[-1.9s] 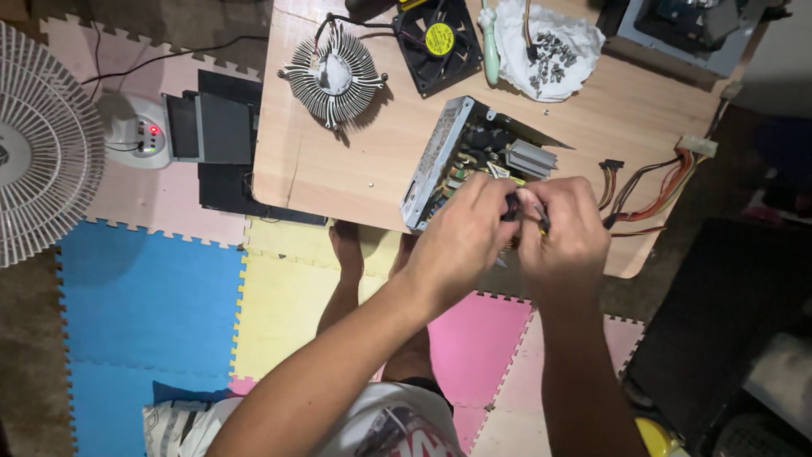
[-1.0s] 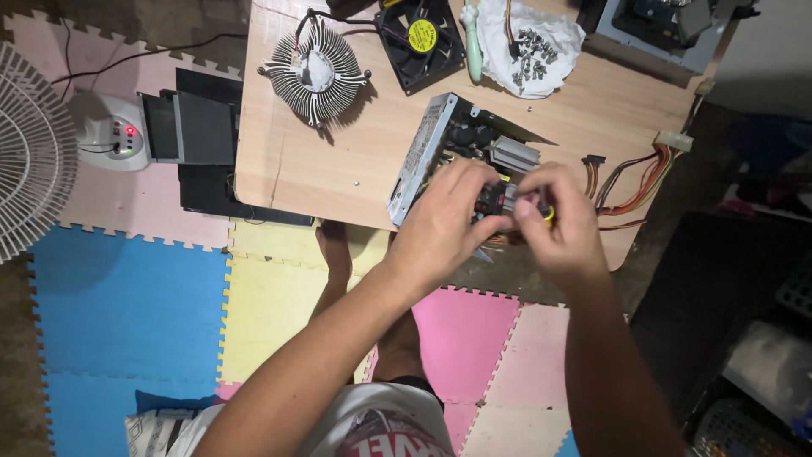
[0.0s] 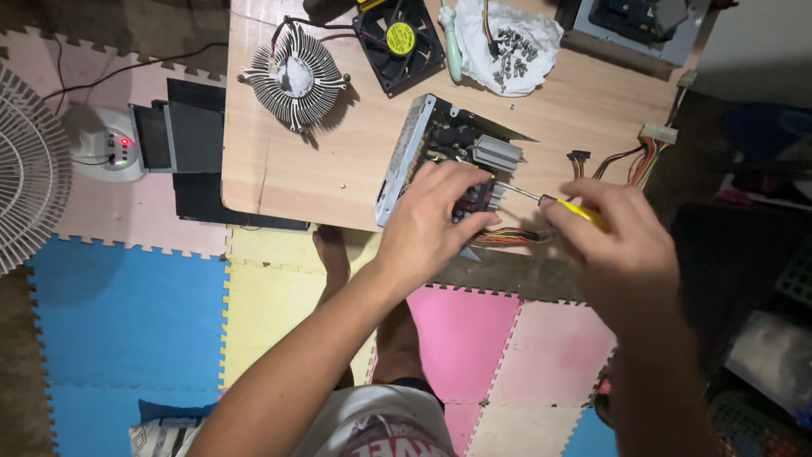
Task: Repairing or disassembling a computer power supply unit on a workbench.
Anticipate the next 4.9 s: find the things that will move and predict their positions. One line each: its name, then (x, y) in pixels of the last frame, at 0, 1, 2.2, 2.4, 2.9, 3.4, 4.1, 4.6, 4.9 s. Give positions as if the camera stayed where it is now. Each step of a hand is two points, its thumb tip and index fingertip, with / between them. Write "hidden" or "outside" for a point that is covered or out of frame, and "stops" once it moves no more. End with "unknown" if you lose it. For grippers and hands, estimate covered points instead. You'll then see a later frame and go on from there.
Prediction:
small yellow screwdriver: (567, 208) (572, 212) (558, 142) stops
small black wired socket: (475, 198) (476, 197) (488, 202) (487, 201) (492, 199) (491, 201) (483, 202) stops
right hand: (559, 223)/(555, 200) (573, 220)/(576, 199) (505, 191)/(512, 189) (504, 194)/(513, 187) (514, 187)/(511, 207) (508, 184)/(508, 199) (499, 186)/(506, 185) stops

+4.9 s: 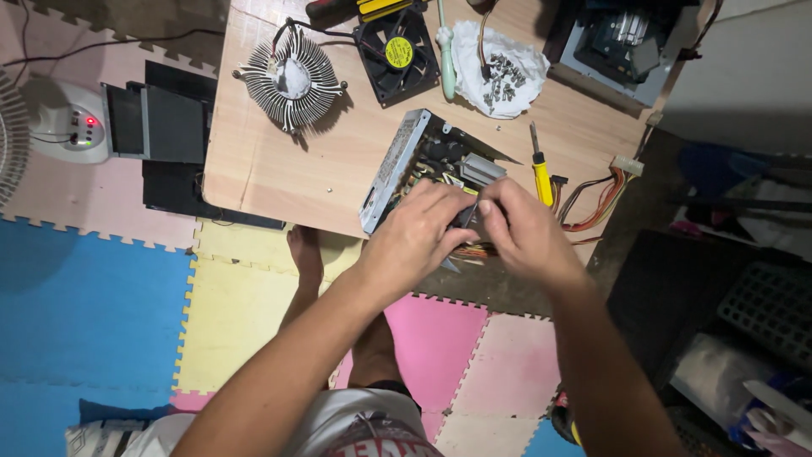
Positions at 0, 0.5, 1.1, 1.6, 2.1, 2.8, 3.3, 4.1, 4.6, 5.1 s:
left hand: (474, 239)/(470, 198) (467, 243)/(480, 201) (466, 238)/(475, 202) (469, 237)/(475, 202) (474, 239)/(478, 201) (477, 241)/(472, 209) (471, 244)/(475, 210) (464, 237)/(467, 205) (456, 235)/(466, 202) (455, 235)/(460, 205)
right hand: (483, 206)/(486, 203) (478, 216)/(489, 212) (486, 206)/(485, 219) (482, 202)/(479, 215) (484, 210)/(488, 208) (489, 215)/(497, 208) (484, 217)/(493, 210) (487, 206)/(485, 203) stops

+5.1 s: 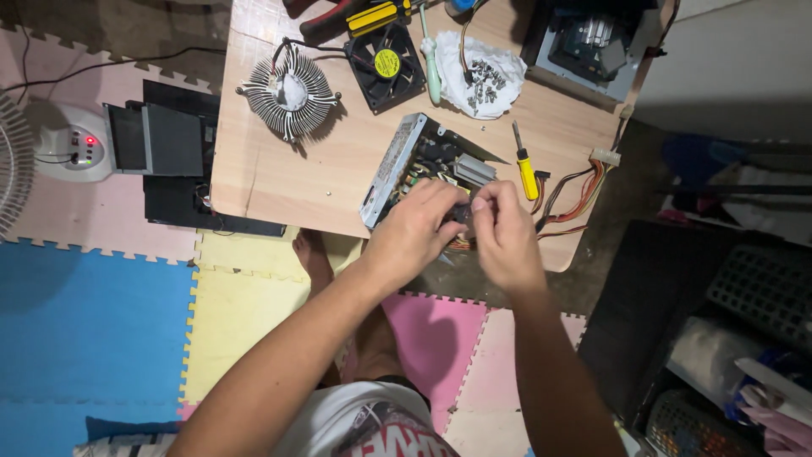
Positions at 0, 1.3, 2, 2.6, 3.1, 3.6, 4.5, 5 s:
open power supply unit with wires: (434, 178) (434, 178) (448, 177) (442, 179) (427, 171) (413, 167) (422, 181) (418, 184)
small black wired socket: (461, 213) (436, 208) hidden hidden hidden hidden hidden hidden
left hand: (458, 231)/(462, 202) (450, 219)/(444, 186) (415, 194)/(418, 171) (405, 168)/(387, 179) (390, 170)/(372, 182) (364, 160)/(349, 176) (362, 171)/(358, 176) (345, 159)/(354, 169)
right hand: (481, 199)/(484, 199) (473, 196)/(473, 194) (412, 200)/(416, 186) (395, 200)/(401, 187) (391, 191)/(398, 165) (378, 180)/(380, 172) (384, 190)/(384, 178) (396, 226)/(381, 204)

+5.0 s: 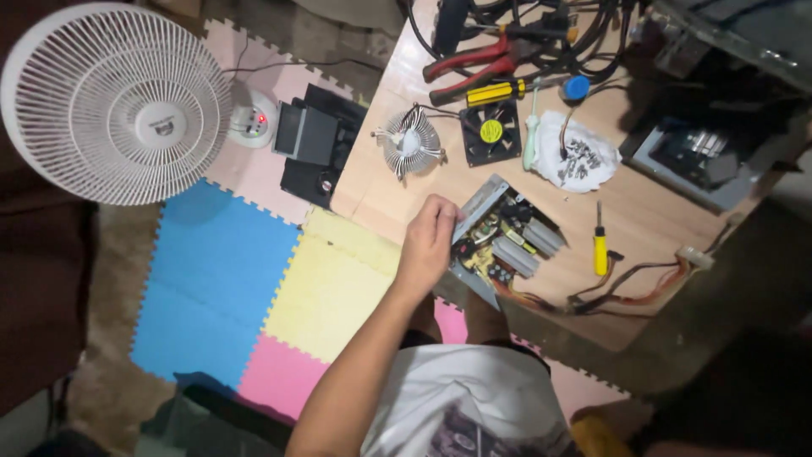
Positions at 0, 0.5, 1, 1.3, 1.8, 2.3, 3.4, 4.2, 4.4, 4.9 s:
left hand: (446, 207)/(451, 216) (458, 208)/(468, 210) (430, 224)/(440, 215) (460, 220)/(466, 222) (460, 217)/(467, 221) (458, 238)/(466, 232) (470, 304)/(473, 289) (437, 281)/(443, 271) (428, 269)/(434, 268) (430, 252)/(435, 253)
right hand: (473, 293)/(466, 270) (549, 240)/(556, 212) (505, 258)/(496, 233) (489, 272)/(475, 253) (493, 254)/(491, 243) (494, 245)/(497, 234) (497, 260)/(494, 244) (480, 271)/(479, 259) stops

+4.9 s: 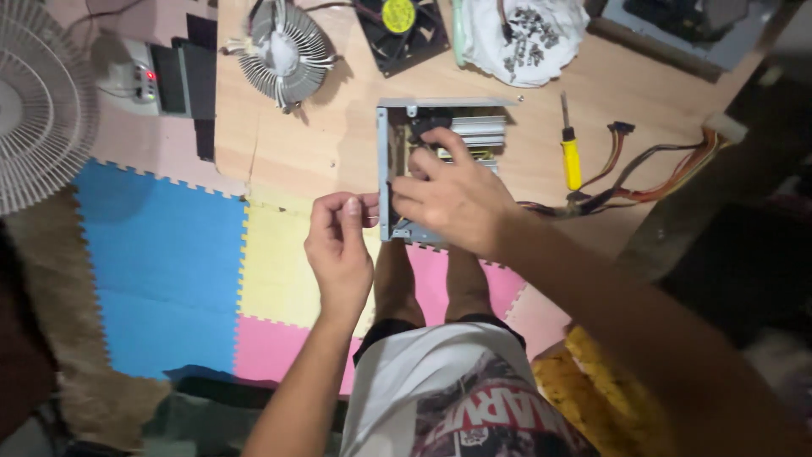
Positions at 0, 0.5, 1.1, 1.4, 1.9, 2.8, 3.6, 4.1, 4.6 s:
open power supply unit with wires: (440, 169) (464, 164) (457, 180) (448, 171) stops
large yellow and black striped screwdriver: outside outside outside outside outside hidden outside (296, 171) (305, 178)
left hand: (349, 201)/(357, 201) (355, 208)/(358, 203) (346, 186)/(348, 164) (551, 147)/(557, 128) (575, 119)/(565, 106) (298, 198)/(298, 194) (292, 178)/(293, 172) (267, 193)/(270, 185) (267, 194)/(271, 190)
right hand: (415, 210)/(409, 204) (419, 218)/(398, 208) (444, 227)/(424, 207) (576, 149)/(593, 123) (620, 150)/(635, 137) (398, 21)/outside (336, 34)/outside (295, 180)/(333, 136) (305, 187)/(343, 145)

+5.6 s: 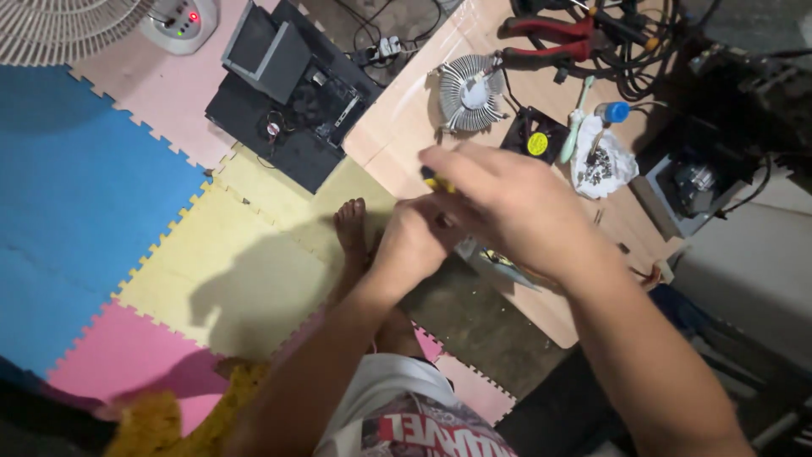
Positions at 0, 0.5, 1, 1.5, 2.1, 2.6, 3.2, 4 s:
open power supply unit with wires: (501, 264) (504, 222) (552, 223) stops
large yellow and black striped screwdriver: (438, 182) (385, 197) (445, 230) (513, 300) (483, 322) (549, 294) (492, 250) (489, 246)
left hand: (465, 222)/(461, 211) (451, 223)/(449, 214) (517, 265)/(516, 249) (595, 304)/(612, 295) (554, 302)/(572, 290) (579, 305)/(569, 303) (592, 298)/(600, 288) (578, 298)/(600, 279)
right hand: (443, 202)/(430, 156) (592, 216)/(597, 186) (609, 323)/(608, 317) (579, 292)/(578, 282) (567, 291)/(563, 280) (578, 310)/(584, 302) (589, 299)/(599, 292) (582, 296)/(595, 287)

